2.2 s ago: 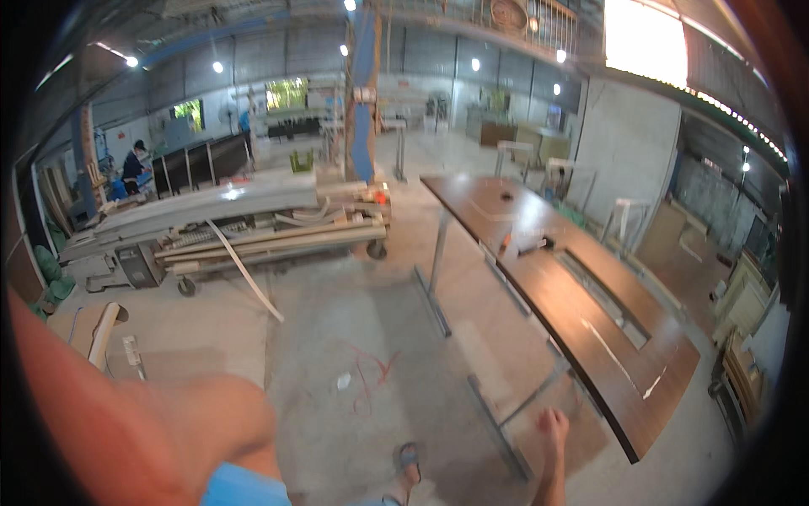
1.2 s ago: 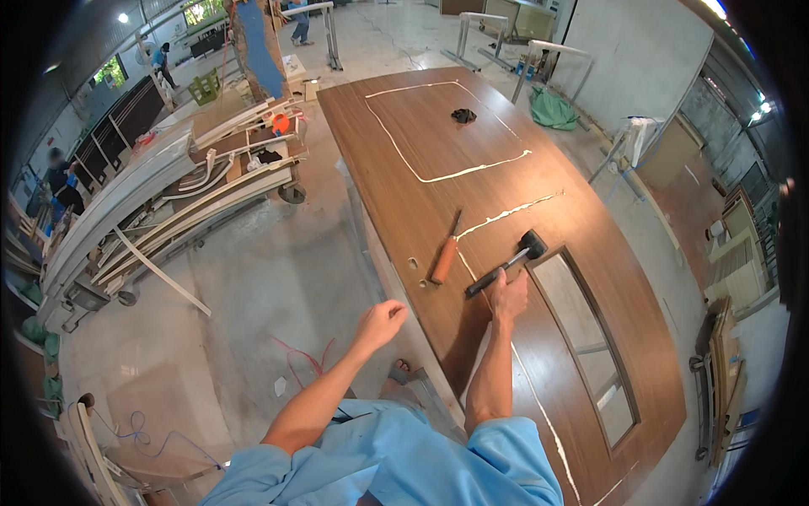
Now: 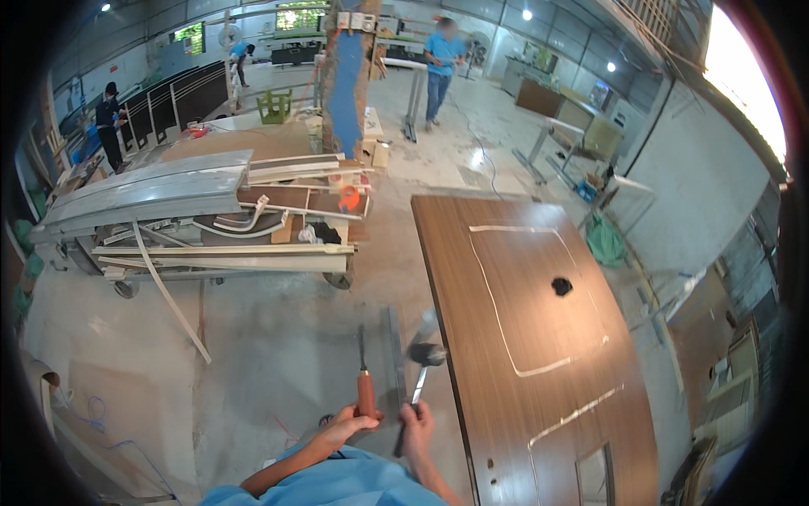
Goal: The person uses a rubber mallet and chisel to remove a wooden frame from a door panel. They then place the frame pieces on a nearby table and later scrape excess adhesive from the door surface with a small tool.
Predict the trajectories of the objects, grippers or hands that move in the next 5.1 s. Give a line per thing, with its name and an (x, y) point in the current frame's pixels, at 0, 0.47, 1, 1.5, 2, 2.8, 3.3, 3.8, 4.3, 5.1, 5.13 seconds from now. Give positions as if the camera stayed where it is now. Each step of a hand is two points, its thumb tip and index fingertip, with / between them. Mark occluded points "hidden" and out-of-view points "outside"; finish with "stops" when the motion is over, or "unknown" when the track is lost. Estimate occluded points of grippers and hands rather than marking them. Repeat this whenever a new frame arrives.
black rubber mallet: (421, 378) (339, 292) (310, 259) (310, 182) (360, 152) (373, 143) (357, 138) (371, 132) (383, 91) (398, 20) (399, 18)
chisel with orange wooden handle: (365, 382) (322, 296) (310, 260) (313, 189) (359, 164) (375, 149) (361, 145) (374, 138) (385, 97) (398, 27) (398, 25)
left hand: (373, 419)/(378, 406) (331, 319)/(333, 314) (315, 272)/(311, 273) (315, 201)/(308, 199) (355, 172)/(353, 163) (378, 154)/(371, 162) (365, 149)/(357, 153) (378, 142)/(371, 143) (386, 100)/(381, 93) (402, 34)/(393, 26) (402, 31)/(394, 23)
right hand: (407, 405)/(405, 400) (339, 310)/(333, 312) (373, 264)/(375, 271) (372, 231)/(374, 239) (365, 158)/(357, 164) (402, 170)/(401, 179) (412, 178)/(413, 186) (431, 155)/(432, 162) (430, 161)/(432, 167) (409, 65)/(408, 66) (407, 67)/(405, 67)

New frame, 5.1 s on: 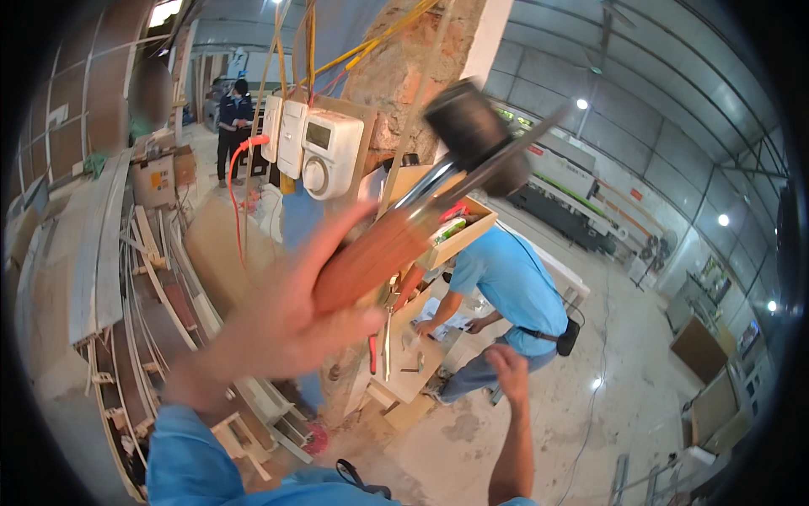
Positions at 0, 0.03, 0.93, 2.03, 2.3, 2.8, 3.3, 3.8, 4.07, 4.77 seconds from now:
black rubber mallet: (436, 171) (455, 160) (505, 114) (475, 146) (480, 129) (469, 132) (470, 136) (479, 138) (491, 140) (472, 142)
chisel with orange wooden handle: (398, 237) (418, 219) (503, 131) (476, 162) (478, 147) (466, 151) (453, 155) (466, 157) (479, 160) (457, 163)
red plastic blade case: hidden hidden (451, 207) (519, 192) (483, 182) (459, 193) (466, 207) stops
left hand: (373, 317)/(363, 217) (399, 289)/(389, 191) (486, 163)/(476, 117) (458, 190)/(460, 152) (460, 176)/(466, 137) (447, 178)/(455, 137) (430, 177)/(458, 141) (444, 180)/(459, 141) (456, 185)/(471, 145) unknown
right hand: (494, 358)/(492, 354) (487, 355)/(486, 351) (477, 201)/(468, 196) (532, 194)/(522, 196) (493, 189)/(488, 184) (470, 206)/(468, 204) (465, 208)/(454, 204) (464, 208)/(457, 210) (465, 208)/(454, 210) (429, 201)/(422, 197)

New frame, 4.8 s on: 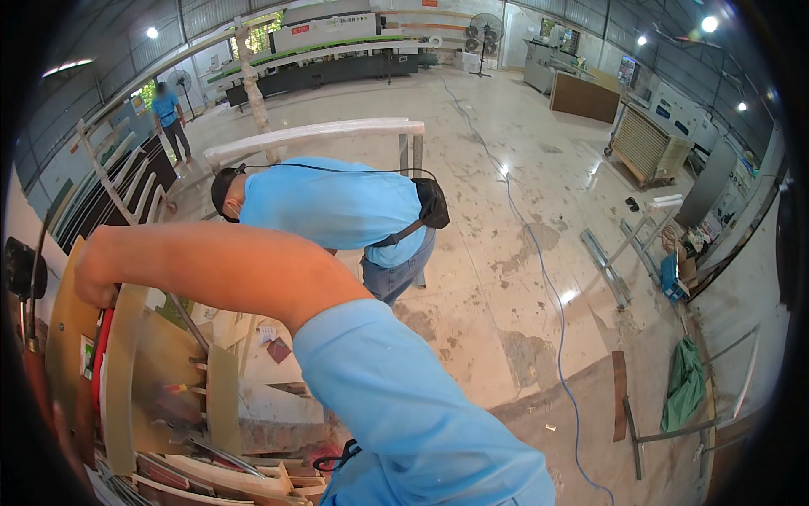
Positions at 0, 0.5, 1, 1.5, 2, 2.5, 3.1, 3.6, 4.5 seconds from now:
black rubber mallet: hidden hidden hidden hidden hidden (31, 322) (74, 339) (81, 331) (80, 341)
chisel with orange wooden handle: (42, 358) hidden hidden hidden hidden (42, 365) (90, 359) (91, 356) (83, 431)
thin metal blade: hidden hidden hidden hidden hidden (103, 229) (189, 186) (214, 236) (319, 319)
right hand: (117, 300)/(116, 295) (121, 295)/(118, 295) (126, 287)/(123, 291) (119, 292)/(117, 296) (116, 291)/(114, 292) (119, 202)/(117, 196) (215, 206)/(213, 203) (230, 247)/(223, 238) (358, 327)/(333, 318)

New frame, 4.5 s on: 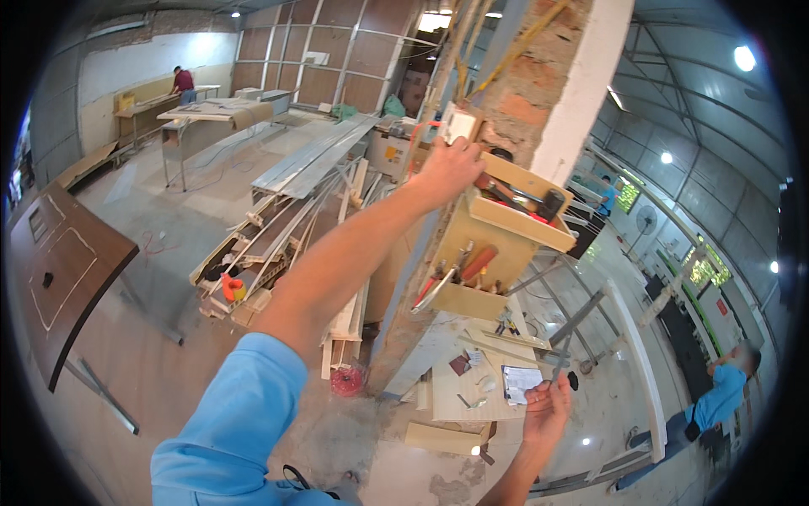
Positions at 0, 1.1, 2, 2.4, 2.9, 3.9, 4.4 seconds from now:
chisel with orange wooden handle: (487, 183) (528, 283) (493, 269) hidden hidden hidden hidden
thin metal blade: (560, 361) (499, 447) (469, 443) (382, 453) (180, 487) hidden hidden
left hand: (466, 174)/(473, 168) (500, 272)/(525, 261) (478, 351)/(487, 346) (383, 450)/(380, 444) (187, 504)/outside unknown
right hand: (555, 386)/(558, 371) (492, 462)/(494, 458) (467, 457)/(467, 453) (396, 443)/(394, 441) (181, 486)/(179, 488) unknown

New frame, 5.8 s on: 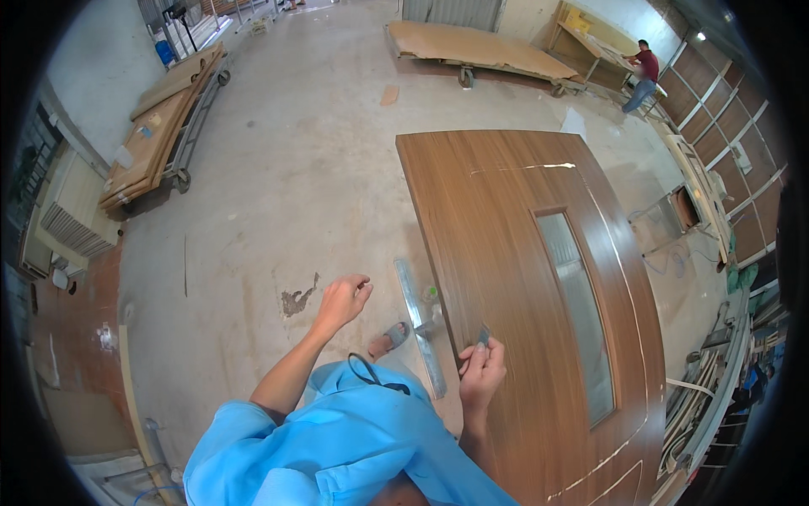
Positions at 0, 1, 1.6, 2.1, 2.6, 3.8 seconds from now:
thin metal blade: (483, 338) (477, 157) (438, 140) stops
left hand: (371, 287)/(368, 281) (422, 142)/(422, 134) (396, 145)/(398, 147) stops
right hand: (481, 348)/(480, 339) (477, 159)/(480, 158) (438, 143)/(439, 141) stops

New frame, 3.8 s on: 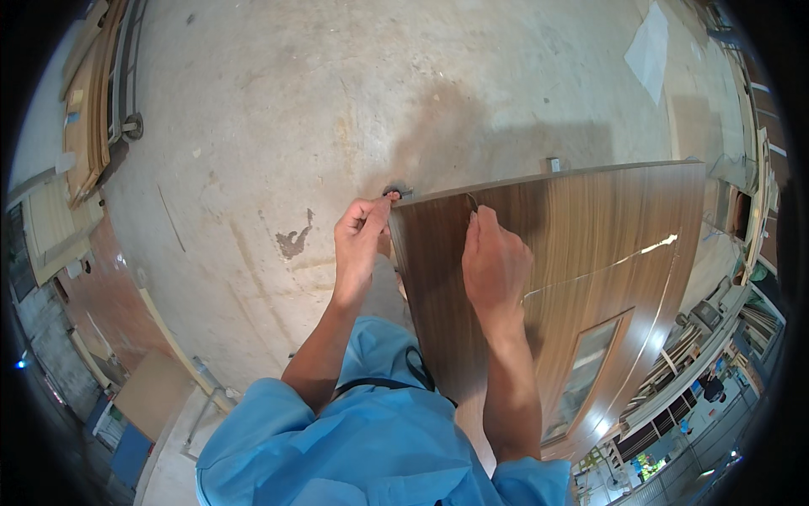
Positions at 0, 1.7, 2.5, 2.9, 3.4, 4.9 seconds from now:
thin metal blade: (473, 204) (491, 346) (485, 424) (485, 437) (484, 454) (474, 492)
left hand: (380, 202)/(389, 211) (456, 276)/(465, 254) (477, 389)/(490, 381) (473, 397)/(489, 389) (476, 392)/(487, 381) (464, 494)/(469, 495)
right hand: (475, 220)/(479, 226) (495, 356)/(496, 359) (487, 431)/(486, 429) (486, 444)/(487, 443) (481, 461)/(483, 459) (471, 495)/(473, 494)

